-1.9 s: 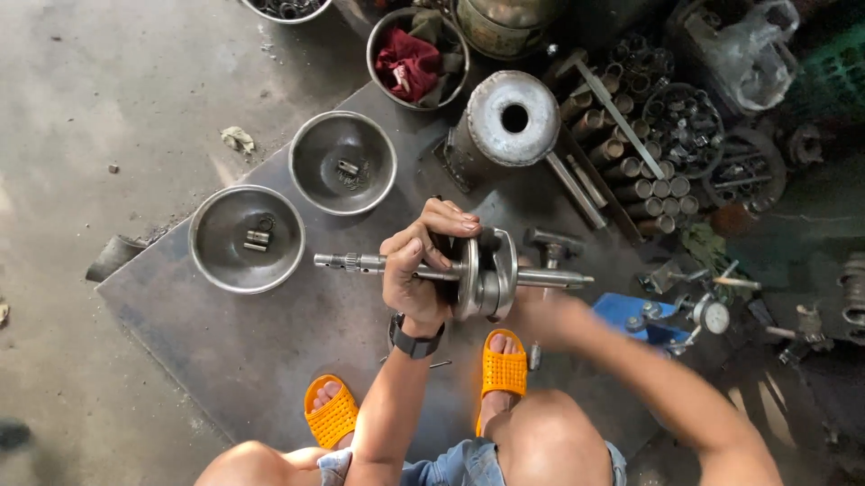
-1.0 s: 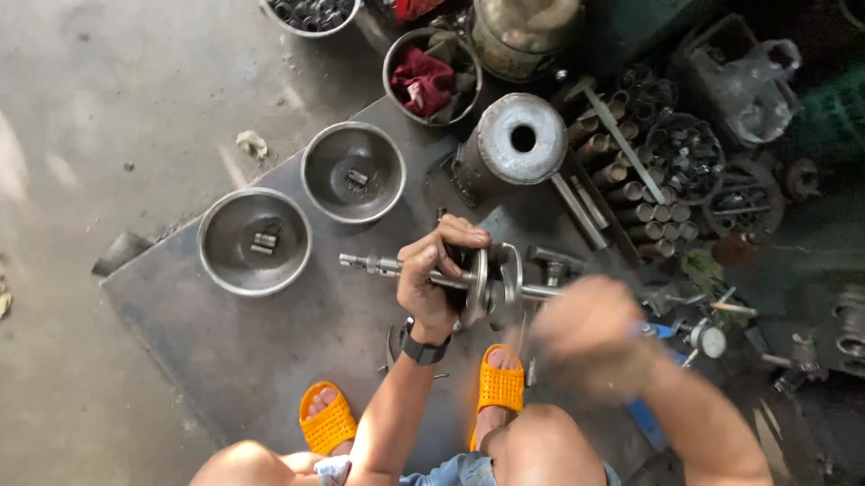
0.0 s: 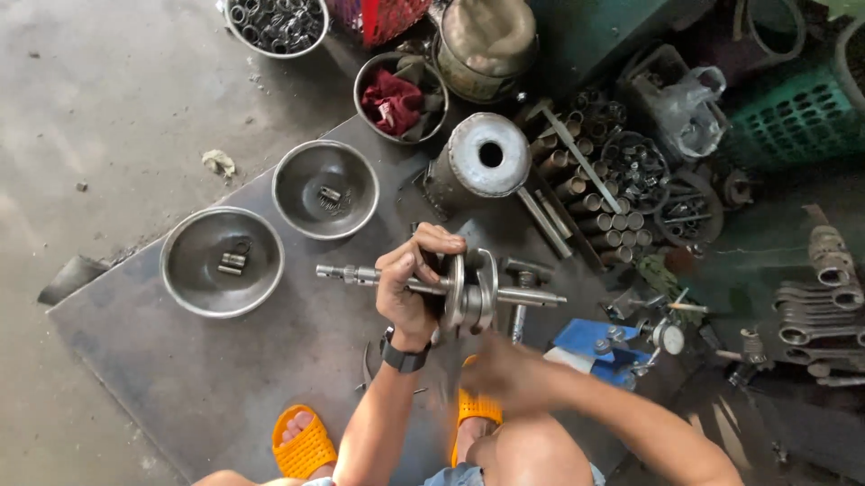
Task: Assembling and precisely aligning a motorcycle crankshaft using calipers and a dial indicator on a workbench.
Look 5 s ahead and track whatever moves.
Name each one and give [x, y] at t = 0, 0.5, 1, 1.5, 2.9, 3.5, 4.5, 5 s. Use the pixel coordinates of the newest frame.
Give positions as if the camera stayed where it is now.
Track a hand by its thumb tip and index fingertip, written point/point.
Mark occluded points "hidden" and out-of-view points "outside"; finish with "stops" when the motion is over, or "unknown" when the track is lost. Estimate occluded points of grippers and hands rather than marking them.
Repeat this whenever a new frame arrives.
steel crankshaft with connecting rod: [469, 290] [474, 293] [492, 299] [502, 305] [487, 293] [482, 291] [488, 288] [519, 289]
left hand: [413, 262]/[434, 292] [419, 265]/[443, 296] [438, 270]/[453, 300] [448, 268]/[463, 304] [434, 266]/[449, 297] [428, 258]/[442, 291] [442, 263]/[456, 293] [502, 259]/[523, 274]
right hand: [496, 362]/[476, 376] [523, 348]/[509, 365] [523, 249]/[525, 273] [509, 295]/[498, 278] [536, 288]/[514, 278] [490, 318]/[480, 327] [583, 216]/[568, 209] [522, 311]/[518, 302]

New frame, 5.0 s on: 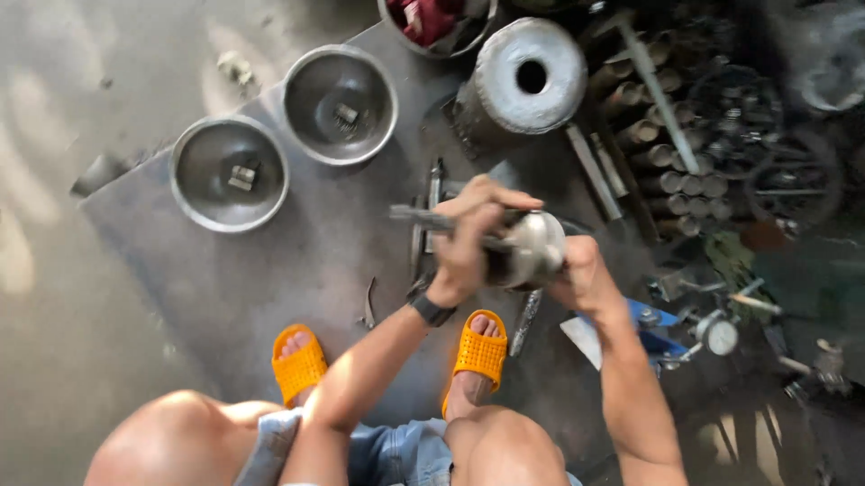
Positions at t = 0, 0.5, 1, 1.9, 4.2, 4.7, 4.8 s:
steel crankshaft with connecting rod: [524, 250] [564, 298] [357, 234] [203, 305] hidden hidden hidden
grey-brown rag: [469, 16] [469, 16] [472, 9] outside hidden hidden hidden
left hand: [495, 209]/[522, 232] [592, 307]/[603, 278] [344, 202]/[379, 207] [195, 303]/[199, 292] unknown
right hand: [530, 275]/[529, 263] [534, 267]/[529, 266] [436, 213]/[437, 213] [435, 17]/outside unknown

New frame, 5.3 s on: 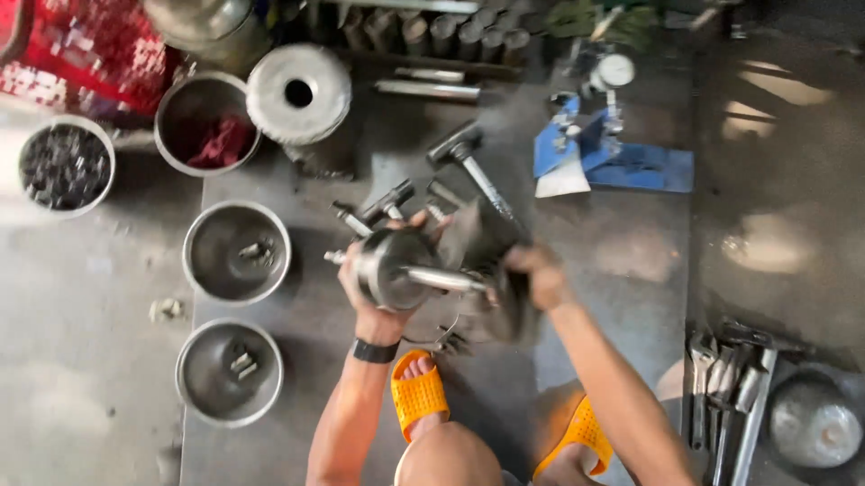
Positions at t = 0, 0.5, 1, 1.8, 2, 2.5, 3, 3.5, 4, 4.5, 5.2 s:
steel crankshaft with connecting rod: [397, 269] [409, 237] [424, 265] [402, 251] [400, 265] [330, 324] [297, 381] [313, 417] [322, 309] [282, 107] [293, 88]
grey-brown rag: [487, 263] [448, 307] [459, 328] [446, 280] [412, 271] [408, 266] [185, 83] [186, 137] [203, 135] stops
left hand: [362, 239]/[396, 224] [386, 238]/[385, 209] [372, 246]/[402, 235] [376, 258]/[369, 226] [363, 255]/[375, 239] [279, 309]/[307, 314] [241, 382]/[278, 362] [263, 431]/[289, 399] [306, 294]/[319, 282] [323, 377]/[339, 368] [437, 348]/[437, 350]
right hand: [508, 274]/[491, 268] [452, 247]/[449, 244] [461, 303]/[476, 325] [401, 255]/[421, 288] [373, 296]/[399, 308] [399, 265]/[411, 273] [139, 87]/[168, 86] [177, 145]/[182, 143] [295, 265]/[300, 258] [229, 71]/[245, 78] [366, 155]/[349, 95]

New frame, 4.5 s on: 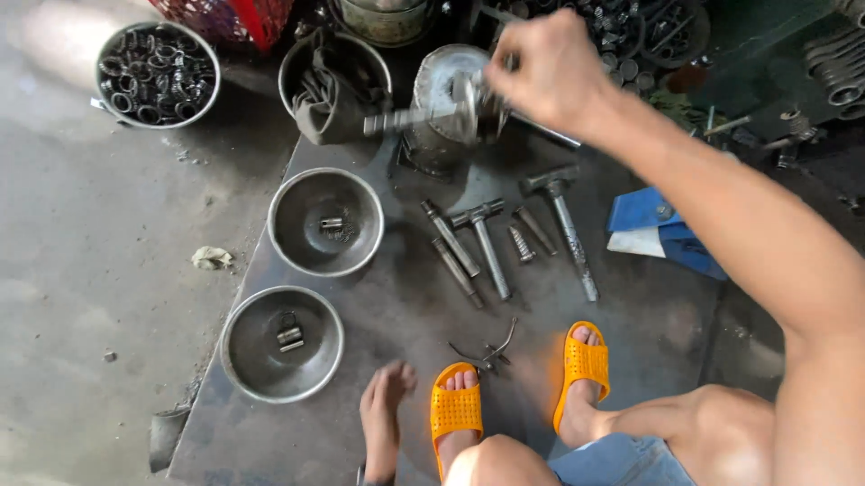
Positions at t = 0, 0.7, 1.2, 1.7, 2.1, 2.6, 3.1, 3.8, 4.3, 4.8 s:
steel crankshaft with connecting rod: [476, 108] [464, 88] stops
blue truing stand with rollers: [662, 227] [662, 227] [662, 227] [662, 227] [662, 227] [662, 227] [669, 237] [681, 300] [686, 293] [668, 297]
white plastic scraper: [637, 242] [637, 242] [637, 242] [637, 242] [637, 242] [637, 242] [637, 242] [658, 287] [641, 285] [578, 308]
large steel hammer: [565, 223] [565, 223] [555, 220] [488, 214] [509, 222] stops
curved-handle pliers: [488, 355] [491, 348] [486, 343] [427, 290] [444, 289] [434, 282] stops
left hand: [388, 372]/[400, 366] [492, 368]/[491, 369] [472, 357]/[475, 354] [422, 290]/[428, 277] [443, 288]/[452, 259] [625, 262]/[617, 217] [655, 224]/[666, 183] [667, 297]/[683, 251] [684, 319]/[626, 275] [573, 350]/[574, 282]
right hand: [485, 67]/[493, 78] [513, 173]/[513, 114] [543, 203]/[552, 199] [486, 197]/[491, 201] [555, 316]/[557, 318] [737, 289]/[741, 267] [678, 272]/[690, 225] [694, 331]/[701, 289] [710, 311]/[713, 315] [681, 306]/[686, 304]

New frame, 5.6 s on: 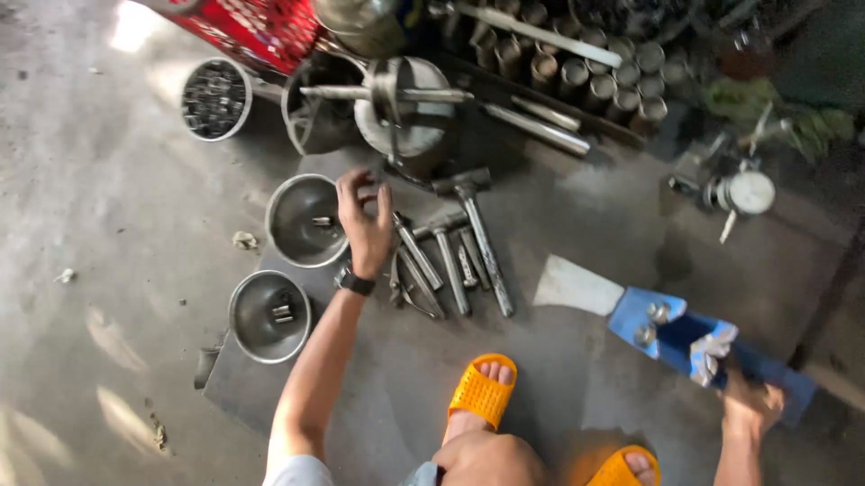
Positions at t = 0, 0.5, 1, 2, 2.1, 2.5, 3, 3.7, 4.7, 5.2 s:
steel crankshaft with connecting rod: [391, 93] [383, 92] [421, 127] [674, 331] [671, 329] [652, 328] [641, 327] [645, 327] [673, 330] [657, 332]
blue truing stand with rollers: [703, 348] [702, 346] [680, 340] [720, 350] [718, 350] [728, 353] [724, 352] [727, 354] [734, 350] [734, 350]
left hand: [387, 189]/[379, 174] [364, 88]/[357, 64] [459, 138]/[465, 135] [737, 366]/[756, 349] [731, 370]/[753, 356] [652, 414]/[660, 409] [596, 363]/[605, 357] [633, 321]/[634, 303] [633, 329]/[656, 309] [562, 406]/[559, 399]
right hand: [728, 350]/[749, 376] [724, 367]/[754, 377] [756, 375]/[760, 362] [724, 391]/[717, 382] [714, 375]/[712, 370] [659, 342]/[674, 313] [655, 337]/[671, 302] [640, 346]/[657, 300] [662, 355]/[680, 306] [740, 357]/[720, 380]

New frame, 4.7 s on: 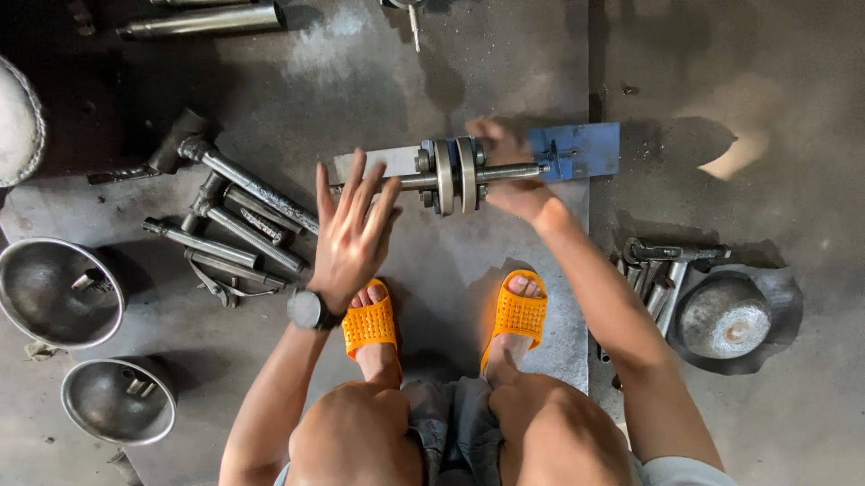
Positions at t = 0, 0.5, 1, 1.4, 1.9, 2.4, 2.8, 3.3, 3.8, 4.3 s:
steel crankshaft with connecting rod: [454, 175] [461, 178] [460, 178] [457, 182] [457, 182] [457, 182] [462, 176] [465, 175] [470, 174] [476, 174]
left hand: [400, 209]/[397, 180] [422, 300]/[420, 294] [418, 296]/[418, 290] stops
right hand: [482, 193]/[474, 135] [521, 161]/[521, 192] [498, 205]/[506, 158] [459, 186]/[461, 144] [462, 189]/[457, 149] [495, 171]/[487, 130] [525, 156]/[527, 192] [519, 182]/[524, 158] [514, 179]/[526, 159] [526, 187]/[537, 156]

